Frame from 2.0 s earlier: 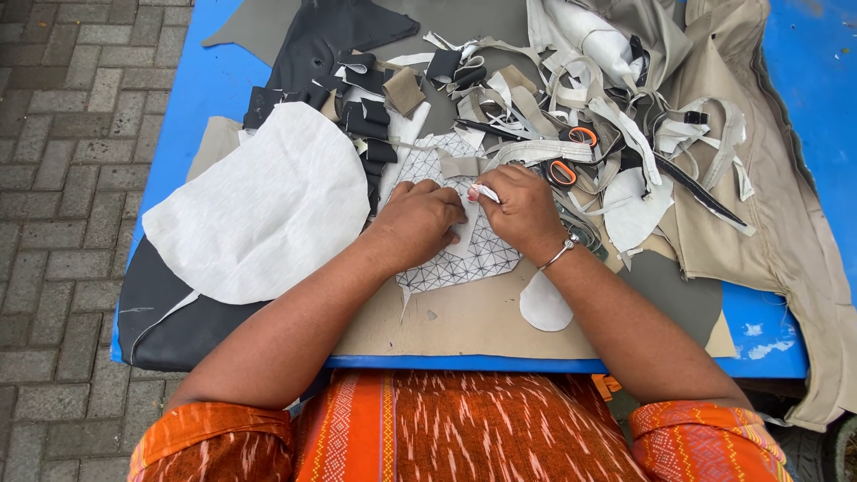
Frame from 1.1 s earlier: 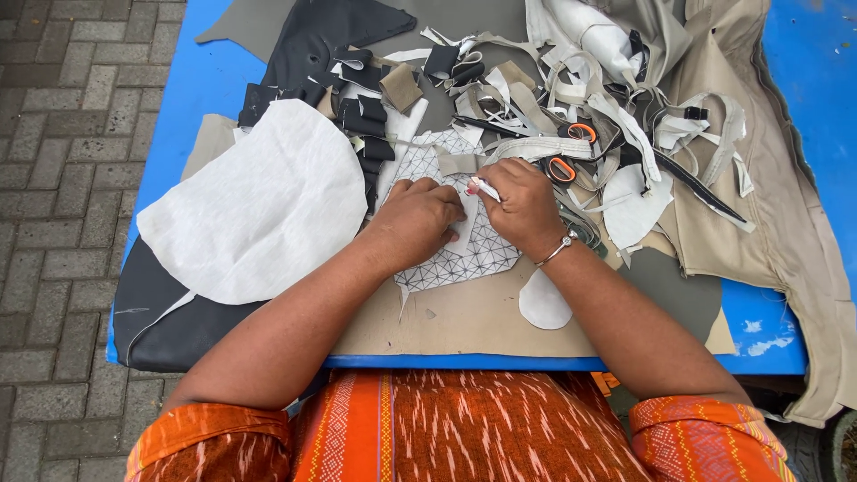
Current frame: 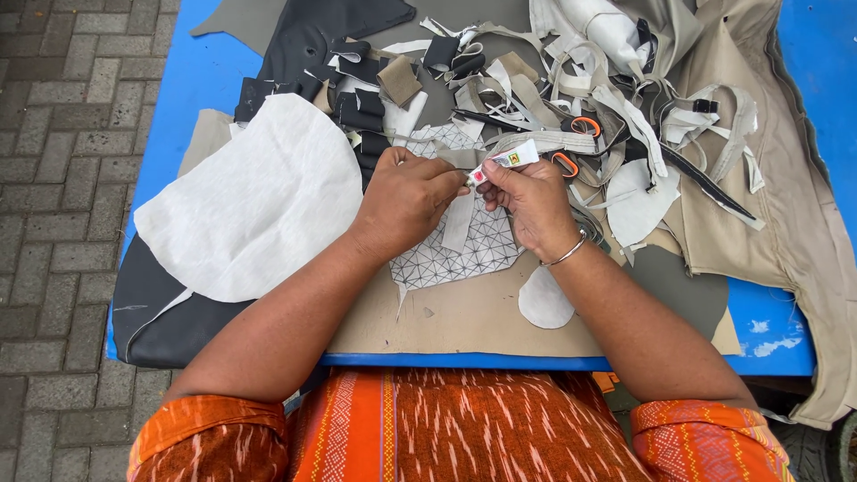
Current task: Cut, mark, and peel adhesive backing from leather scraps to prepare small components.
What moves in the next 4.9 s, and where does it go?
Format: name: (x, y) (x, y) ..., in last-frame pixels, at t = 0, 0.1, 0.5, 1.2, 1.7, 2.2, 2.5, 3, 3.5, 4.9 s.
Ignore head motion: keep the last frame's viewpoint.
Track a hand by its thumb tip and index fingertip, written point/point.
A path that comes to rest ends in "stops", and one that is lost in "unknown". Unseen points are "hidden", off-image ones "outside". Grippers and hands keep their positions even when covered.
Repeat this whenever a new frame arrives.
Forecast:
small white glue tube: (508, 159) (507, 159) (512, 160) (528, 152) (527, 150) (489, 186) (489, 182) (479, 186) (518, 158) (485, 171)
short grey leather strip with white backing: (458, 158) (458, 158) (458, 158) (458, 158) (458, 158) (458, 158) (458, 158) (458, 158) (458, 158) (444, 172)
left hand: (462, 186)/(462, 183) (460, 186)/(461, 187) (440, 161)/(444, 183) (448, 165)/(470, 152) (458, 174)/(436, 198) (457, 238)/(468, 216) (452, 243)/(466, 222) (451, 243)/(463, 224) (455, 236)/(456, 220) (411, 186)/(430, 175)
right hand: (484, 161)/(484, 172) (483, 163)/(483, 174) (488, 163)/(487, 173) (507, 153)/(502, 163) (506, 149)/(503, 160) (473, 182)/(474, 177) (476, 177)/(475, 174) (468, 177)/(469, 175) (503, 148)/(506, 150) (469, 162)/(472, 161)

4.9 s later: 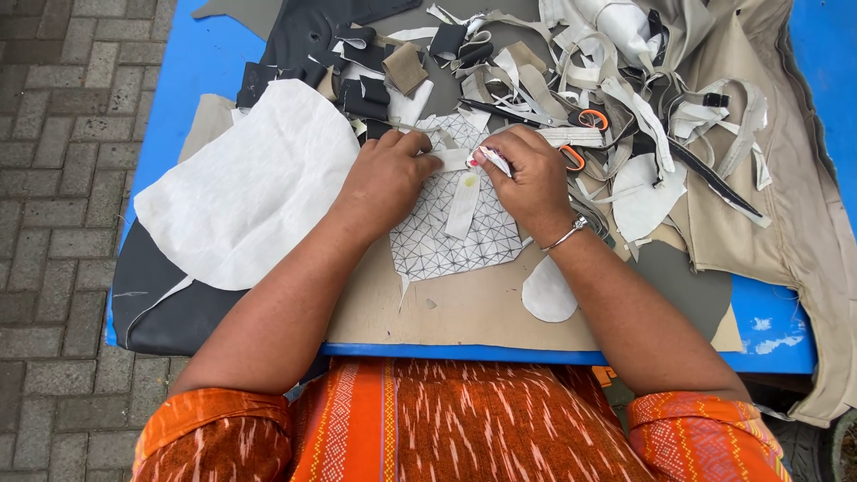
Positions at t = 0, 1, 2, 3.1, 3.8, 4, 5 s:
small white glue tube: (493, 159) (468, 139) (467, 148) (544, 130) stops
short grey leather strip with white backing: (451, 159) (448, 153) (448, 156) (440, 118) (462, 161) (468, 161) (468, 168)
left hand: (417, 173)/(436, 163) (423, 166)/(432, 163) (420, 170)/(431, 160) (444, 136)/(445, 136) (458, 164)/(468, 155) (455, 168)/(468, 168) (465, 172)/(462, 186)
right hand: (477, 149)/(480, 149) (464, 136)/(460, 130) (469, 138)/(466, 130) (466, 168)/(453, 142) (474, 153)/(476, 150) (479, 147)/(482, 148) (474, 160)/(477, 157)

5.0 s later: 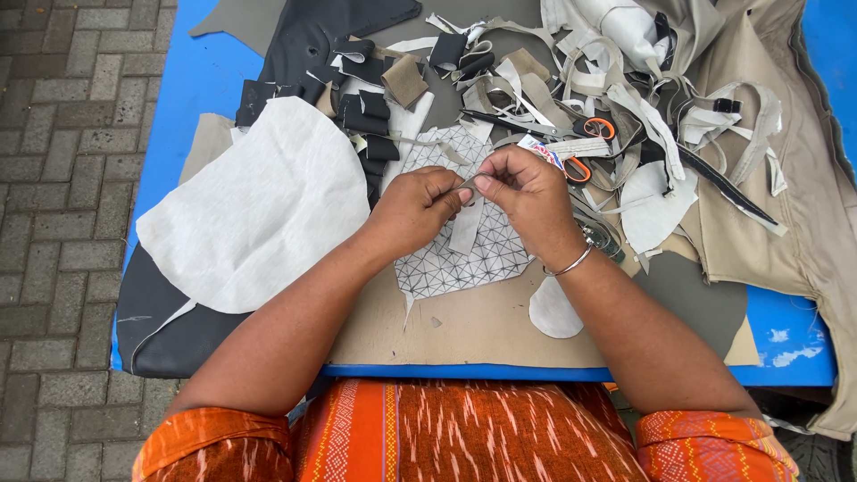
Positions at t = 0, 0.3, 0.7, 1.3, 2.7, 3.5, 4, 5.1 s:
long grey leather strip with white backing: (465, 228) (465, 228) (465, 228) (465, 228) (461, 234) (454, 194) (456, 188) (461, 211)
left hand: (468, 189)/(464, 203) (464, 184)/(465, 190) (465, 186)/(468, 164) (466, 173)/(466, 172) (449, 156)/(445, 138) (451, 178)/(446, 147) (447, 189)/(462, 158) (463, 215)/(462, 161)
right hand: (476, 176)/(480, 172) (470, 182)/(472, 167) (477, 177)/(476, 159) (476, 180)/(477, 175) (464, 252)/(459, 212) (475, 201)/(451, 184) (473, 182)/(475, 174) (463, 194)/(466, 189)

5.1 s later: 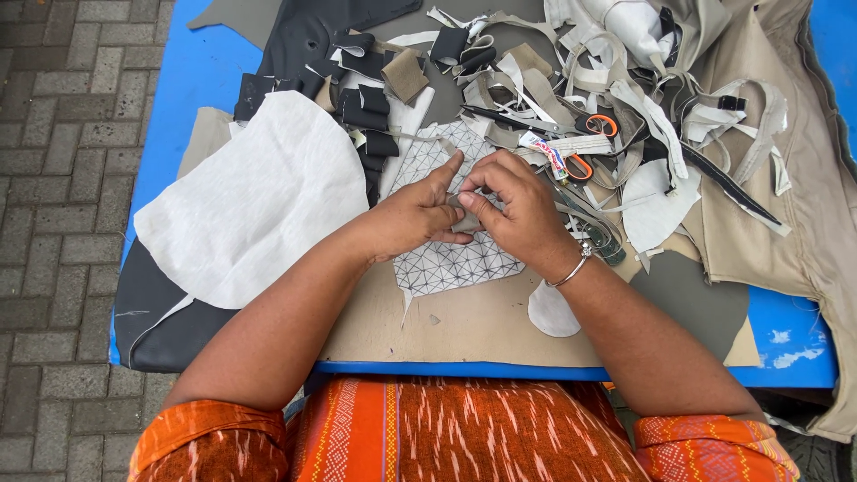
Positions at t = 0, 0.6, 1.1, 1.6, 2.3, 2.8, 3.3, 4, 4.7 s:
long grey leather strip with white backing: (461, 208) (472, 189) (413, 82) (402, 77) stops
brown leather piece: (406, 75) (406, 75) (435, 105) (465, 134) (477, 168) (438, 145) (436, 183) (432, 253) (432, 253)
black leather piece with white backing: (449, 44) (449, 44) (449, 44) (449, 44) (449, 44) (449, 44) (441, 44) (471, 160) (468, 169)
folded black leather strip: (478, 56) (478, 56) (478, 56) (478, 56) (478, 56) (478, 56) (488, 123) (504, 232) (534, 293)
small black leather loop: hidden hidden hidden hidden hidden hidden hidden (448, 183) (455, 227)
left hand: (463, 212)/(462, 156) (468, 195)/(474, 181) (381, 93)/(415, 56) (442, 134)/(449, 128) (458, 161)/(457, 160) (430, 138)/(428, 136) (442, 200)/(456, 187) (458, 188)/(459, 143) (446, 175)/(459, 157)
right hand: (463, 190)/(466, 185) (482, 172)/(484, 176) (529, 134)/(532, 100) (489, 160)/(495, 140) (479, 183)/(494, 153) (466, 195)/(473, 166) (457, 84)/(448, 27) (480, 168)/(475, 154) (462, 198)/(471, 168)

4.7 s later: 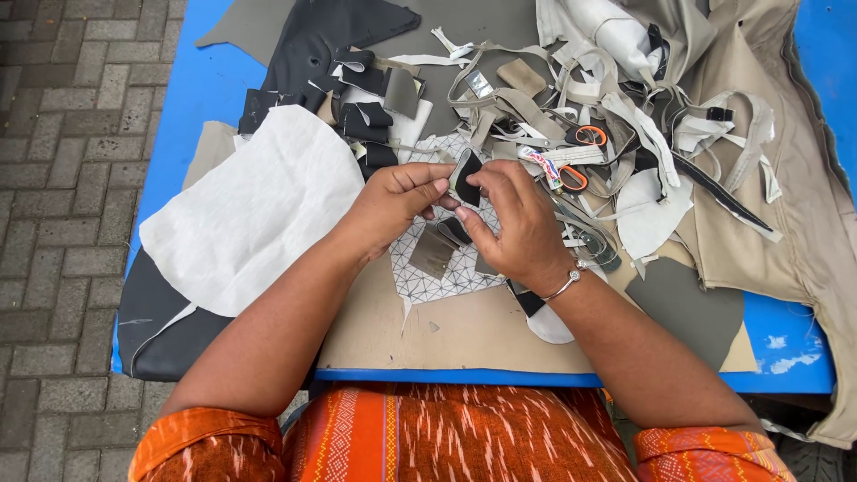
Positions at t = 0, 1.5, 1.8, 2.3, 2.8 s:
black leather piece with white backing: (466, 177) (453, 174) (452, 165) (465, 178) (473, 188)
left hand: (445, 183)/(457, 166) (446, 182)/(459, 153) (441, 170)/(444, 140) (451, 178)/(462, 156) (474, 200)/(476, 181)
right hand: (460, 205)/(469, 176) (485, 195)/(487, 158) (473, 200)/(469, 190) (484, 190)/(485, 184) (491, 180)/(502, 177)

